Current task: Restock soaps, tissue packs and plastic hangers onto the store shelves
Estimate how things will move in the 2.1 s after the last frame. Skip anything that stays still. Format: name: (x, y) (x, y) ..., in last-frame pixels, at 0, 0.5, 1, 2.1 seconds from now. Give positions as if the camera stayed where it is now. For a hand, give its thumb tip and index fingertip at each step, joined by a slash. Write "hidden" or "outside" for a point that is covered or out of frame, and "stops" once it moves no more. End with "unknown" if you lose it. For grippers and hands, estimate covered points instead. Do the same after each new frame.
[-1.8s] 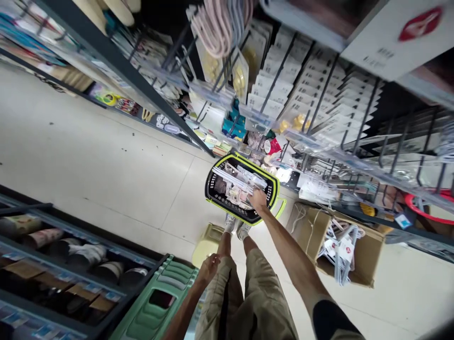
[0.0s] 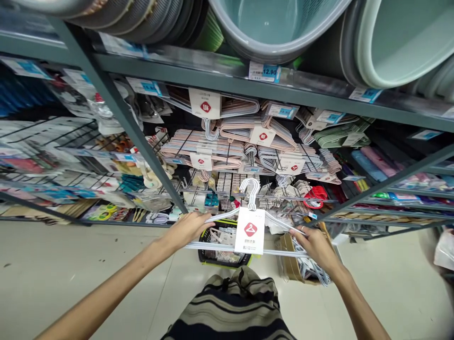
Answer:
bundle of white plastic hangers with card label: (250, 230) (251, 228) (251, 252) (289, 276)
right hand: (292, 230)/(293, 238) (292, 226)/(294, 235) (282, 251)/(286, 260) (320, 268)/(318, 273)

